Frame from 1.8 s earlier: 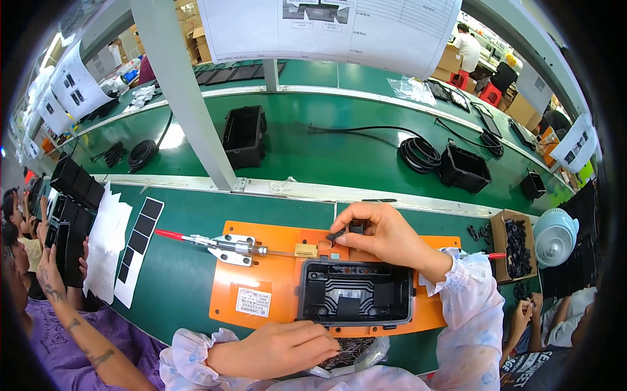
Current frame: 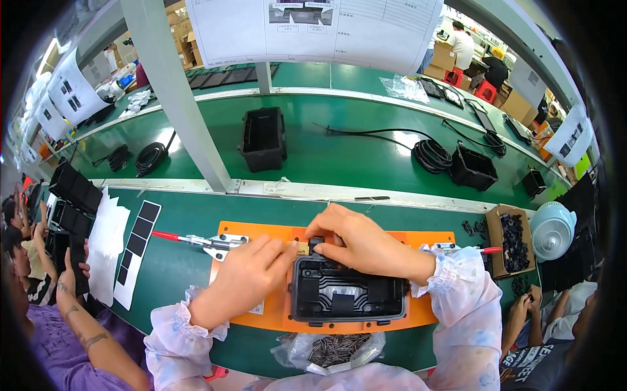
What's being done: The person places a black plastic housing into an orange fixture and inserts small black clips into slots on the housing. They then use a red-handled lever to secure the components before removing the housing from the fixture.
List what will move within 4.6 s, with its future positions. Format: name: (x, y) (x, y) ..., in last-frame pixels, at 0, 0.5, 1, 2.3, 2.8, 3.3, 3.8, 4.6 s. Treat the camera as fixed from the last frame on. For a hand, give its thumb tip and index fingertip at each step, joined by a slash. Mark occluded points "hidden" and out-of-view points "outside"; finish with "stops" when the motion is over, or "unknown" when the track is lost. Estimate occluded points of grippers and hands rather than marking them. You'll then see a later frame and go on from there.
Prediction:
small black clip: hidden hidden hidden (424, 218) (418, 221) (406, 216) (379, 245) (388, 246)
left hand: (279, 266)/(292, 246) (277, 257)/(285, 243) (334, 251)/(341, 241) (397, 265)/(406, 253) (373, 281)/(397, 255) (364, 273)/(396, 255) (355, 266)/(375, 251) (376, 269)/(381, 261)
right hand: (321, 249)/(313, 237) (339, 269)/(318, 246) (362, 240)/(341, 230) (425, 227)/(414, 214) (421, 219)/(407, 214) (407, 219)/(400, 208) (380, 243)/(377, 234) (511, 235)/(511, 231)

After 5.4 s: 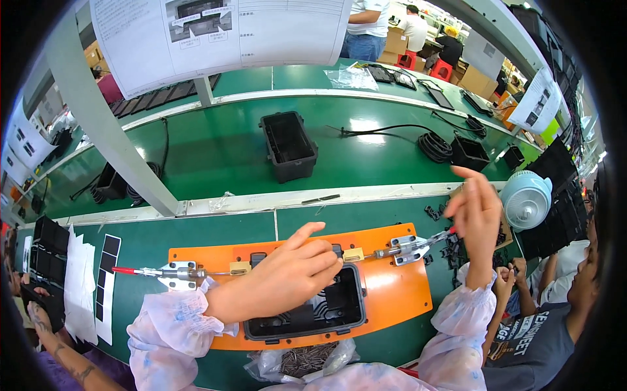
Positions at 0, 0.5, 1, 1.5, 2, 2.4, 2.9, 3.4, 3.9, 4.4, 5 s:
red-handled clamp lever: (124, 270) (124, 270) (122, 268) (188, 266) (189, 266) (113, 259) (128, 272) (128, 271) (128, 273) (128, 274) (121, 269)
red-handled clamp lever: (452, 230) (409, 244) stops
left hand: (323, 280)/(336, 267) (201, 242)/(188, 191) (98, 259)/(106, 244) (171, 259)/(177, 233) (195, 277)/(192, 256) (104, 255)/(103, 237) (109, 266)/(115, 253) (110, 268)/(115, 256) (109, 269)/(114, 256) (107, 270)/(113, 257) (98, 265)/(101, 250)
right hand: (466, 182)/(452, 170) (331, 268)/(314, 235) (292, 293)/(270, 270) stops

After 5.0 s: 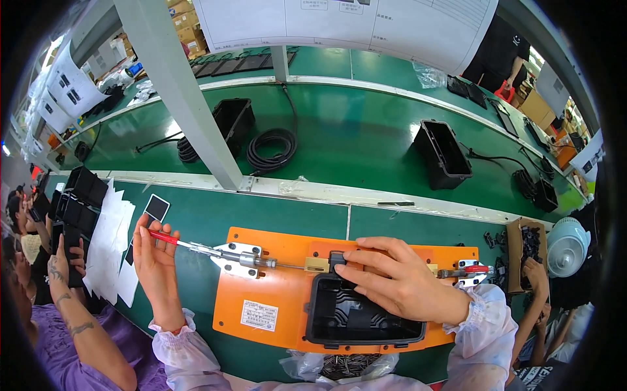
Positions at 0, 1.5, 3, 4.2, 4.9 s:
black plastic housing: (361, 315) (361, 315) (375, 297) (403, 143) (422, 144)
black plastic housing: (443, 153) (443, 153) (455, 162) (365, 257) (372, 286)
left hand: (138, 229)/(144, 213) (258, 255)/(267, 241) (457, 191)/(465, 169) (281, 302)/(302, 303) (288, 279)/(310, 287)
right hand: (361, 291)/(344, 271) (342, 290)/(326, 266) (348, 347)/(355, 338) (421, 151)/(422, 148) (415, 330)/(423, 312)

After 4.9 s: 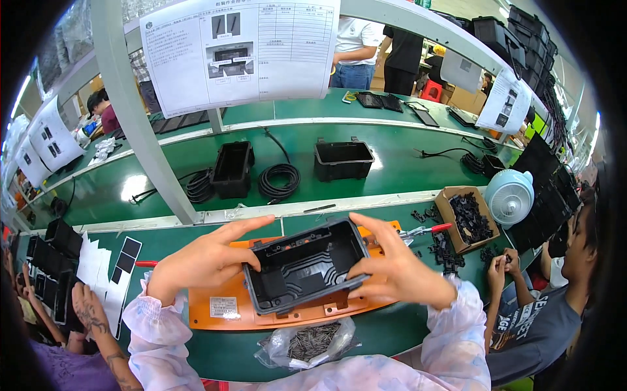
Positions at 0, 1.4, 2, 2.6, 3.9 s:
black plastic housing: (306, 266) (309, 281) stops
black plastic housing: (233, 168) (260, 163) (263, 175) (278, 210) (276, 212)
small black clip: hidden hidden hidden (417, 232) (276, 244)
left hand: (237, 270)/(254, 271) (248, 181)/(249, 165) (236, 202)/(238, 197) (230, 229)/(248, 233) (266, 265)/(267, 254)
right hand: (356, 294)/(354, 275) (411, 258)/(415, 250) (430, 253)/(435, 246) (422, 235)/(413, 230) (298, 249)/(290, 245)

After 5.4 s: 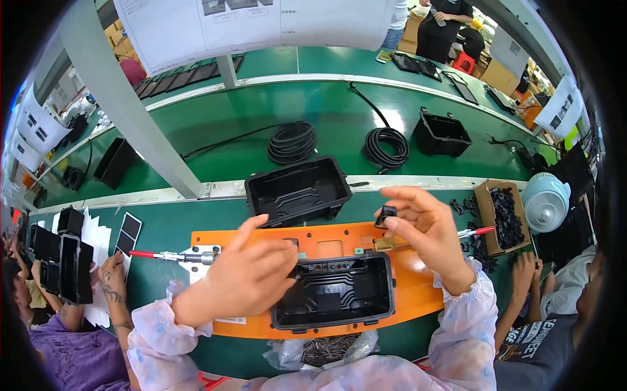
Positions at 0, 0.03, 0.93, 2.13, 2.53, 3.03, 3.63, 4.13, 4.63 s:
small black clip: (386, 216) (386, 218) (373, 239) (365, 244) (368, 239) stops
left hand: (287, 281)/(294, 262) (284, 280)/(293, 262) (289, 279)/(288, 260) (346, 270)/(364, 251) (359, 272)/(371, 252) (302, 229)/(324, 206) (249, 230)/(256, 216) (257, 232)/(261, 217) (329, 259)/(340, 244)
right hand: (391, 223)/(385, 195) (389, 225)/(382, 198) (387, 233)/(378, 226) (368, 246)/(360, 236) (427, 251)/(419, 240) (344, 359)/(343, 350) (303, 288)/(301, 281) (282, 256)/(279, 249) (392, 256)/(384, 243)

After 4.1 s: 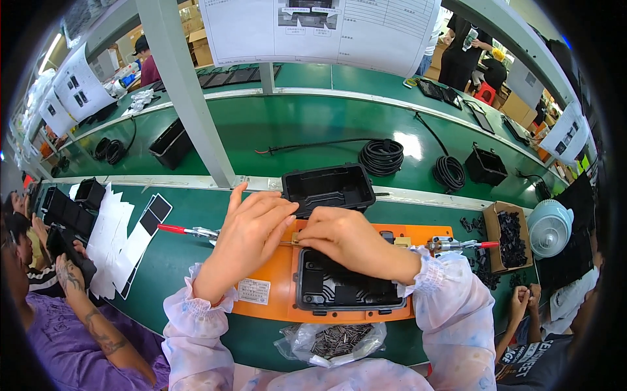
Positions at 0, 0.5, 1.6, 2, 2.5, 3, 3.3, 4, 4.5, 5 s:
black plastic housing: (328, 190) (328, 190) (328, 190) (328, 190) (328, 190) (328, 190) (328, 190) (328, 190) (336, 191) (308, 155)
left hand: (286, 221)/(292, 208) (348, 253)/(358, 239) (371, 267)/(385, 252) (191, 191)/(171, 167) (137, 195)/(144, 173) (269, 236)/(280, 205) (241, 223)/(260, 205) (285, 206)/(285, 184) (320, 190)/(323, 184) (272, 165)/(277, 156)
right hand: (307, 244)/(304, 239) (402, 257)/(397, 244) (425, 228)/(427, 225) (360, 272)/(358, 263) (344, 273)/(340, 261) (342, 271)/(340, 257) (424, 243)/(426, 234) (411, 292)/(404, 284) (345, 328)/(338, 312) (345, 333)/(339, 312)

